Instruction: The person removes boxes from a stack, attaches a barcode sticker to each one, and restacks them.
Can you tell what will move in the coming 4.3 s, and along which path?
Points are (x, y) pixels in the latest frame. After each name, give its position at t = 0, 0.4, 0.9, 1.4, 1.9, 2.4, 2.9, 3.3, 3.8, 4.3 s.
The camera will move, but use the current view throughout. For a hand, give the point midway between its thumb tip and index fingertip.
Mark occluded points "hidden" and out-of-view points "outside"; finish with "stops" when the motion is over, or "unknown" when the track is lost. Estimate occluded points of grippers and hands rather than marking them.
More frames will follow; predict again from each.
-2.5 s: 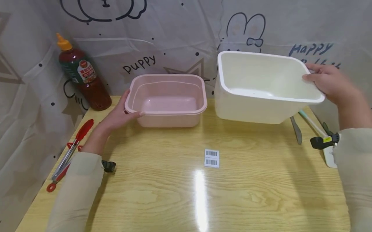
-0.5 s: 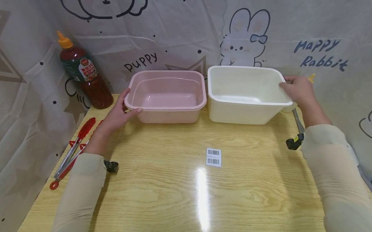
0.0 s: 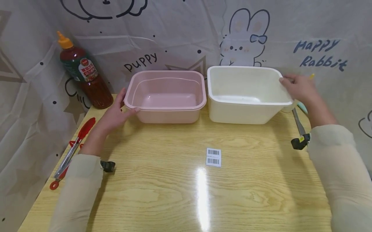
barcode sticker: (214, 153) (214, 153) (214, 153) (214, 153) (214, 152) (212, 149) (212, 146) (207, 135) (199, 135) (198, 135)
barcode sticker: (213, 161) (213, 161) (213, 161) (213, 161) (213, 160) (212, 158) (210, 149) (205, 137) (198, 137) (196, 139)
light blue sticker backing sheet: (214, 157) (214, 157) (214, 157) (214, 157) (213, 157) (212, 153) (211, 147) (206, 136) (199, 136) (197, 138)
left hand: (134, 97) (136, 94) (161, 112) (198, 139) unknown
right hand: (281, 77) (290, 70) (262, 103) (218, 138) (214, 153) (212, 150) (212, 147) (207, 138) (200, 140) (201, 138)

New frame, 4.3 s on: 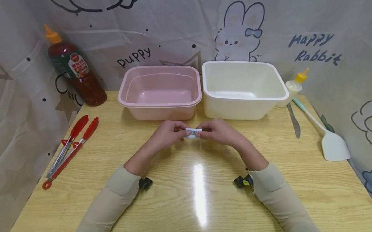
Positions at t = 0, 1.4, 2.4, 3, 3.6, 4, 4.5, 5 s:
barcode sticker: (194, 132) (198, 122) (182, 122) (173, 119) (172, 116) stops
light blue sticker backing sheet: (192, 135) (194, 150) stops
left hand: (190, 132) (192, 146) (176, 121) (168, 118) (167, 116) (170, 116) stops
right hand: (196, 135) (201, 119) (188, 119) (180, 120) (178, 117) stops

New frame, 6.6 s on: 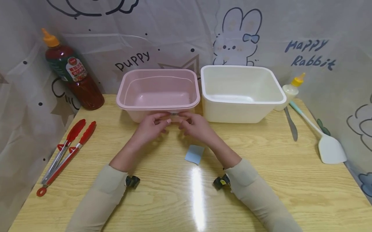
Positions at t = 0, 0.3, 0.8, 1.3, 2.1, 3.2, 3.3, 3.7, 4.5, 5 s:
right hand: (178, 118) (176, 120) (175, 119) (175, 120) (177, 120) (176, 119) (178, 118) (177, 118) (178, 121) (189, 121)

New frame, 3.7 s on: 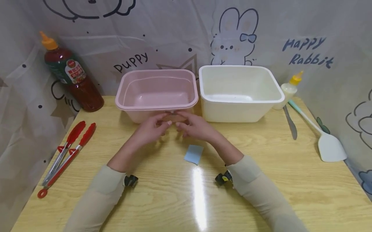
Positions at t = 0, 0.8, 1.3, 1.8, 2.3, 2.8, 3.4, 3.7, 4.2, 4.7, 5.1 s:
barcode sticker: hidden hidden hidden hidden hidden hidden hidden hidden hidden (204, 136) (199, 129)
light blue sticker backing sheet: (194, 154) (194, 154) (194, 154) (194, 154) (194, 154) (193, 153) (200, 145) (202, 141) (204, 139) (202, 135) (198, 131)
left hand: (171, 118) (167, 118) (166, 121) (173, 128) (185, 132) (197, 130) (197, 130) (198, 135) (200, 138) (197, 136) (194, 131)
right hand: (175, 118) (177, 121) (188, 121) (201, 131) (200, 141) (196, 147) (202, 138) (205, 134) (205, 132) (205, 129) (200, 125)

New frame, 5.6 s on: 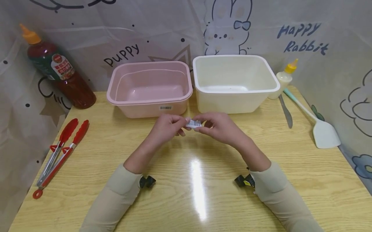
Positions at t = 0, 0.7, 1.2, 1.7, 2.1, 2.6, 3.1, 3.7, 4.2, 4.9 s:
barcode sticker: (195, 124) (194, 122) (194, 124) (197, 126) (202, 121) (211, 115) (206, 118) (199, 117) (206, 116) (225, 106)
light blue sticker backing sheet: (194, 125) (197, 126) (198, 131) (199, 133) (199, 129) (196, 139) (188, 147) stops
left hand: (190, 122) (192, 123) (195, 127) (195, 130) (194, 131) (191, 140) (194, 130) (199, 121) (202, 120) (217, 109)
right hand: (193, 125) (197, 123) (195, 127) (197, 126) (204, 121) (214, 113) (209, 116) (201, 119) (210, 112) (229, 107)

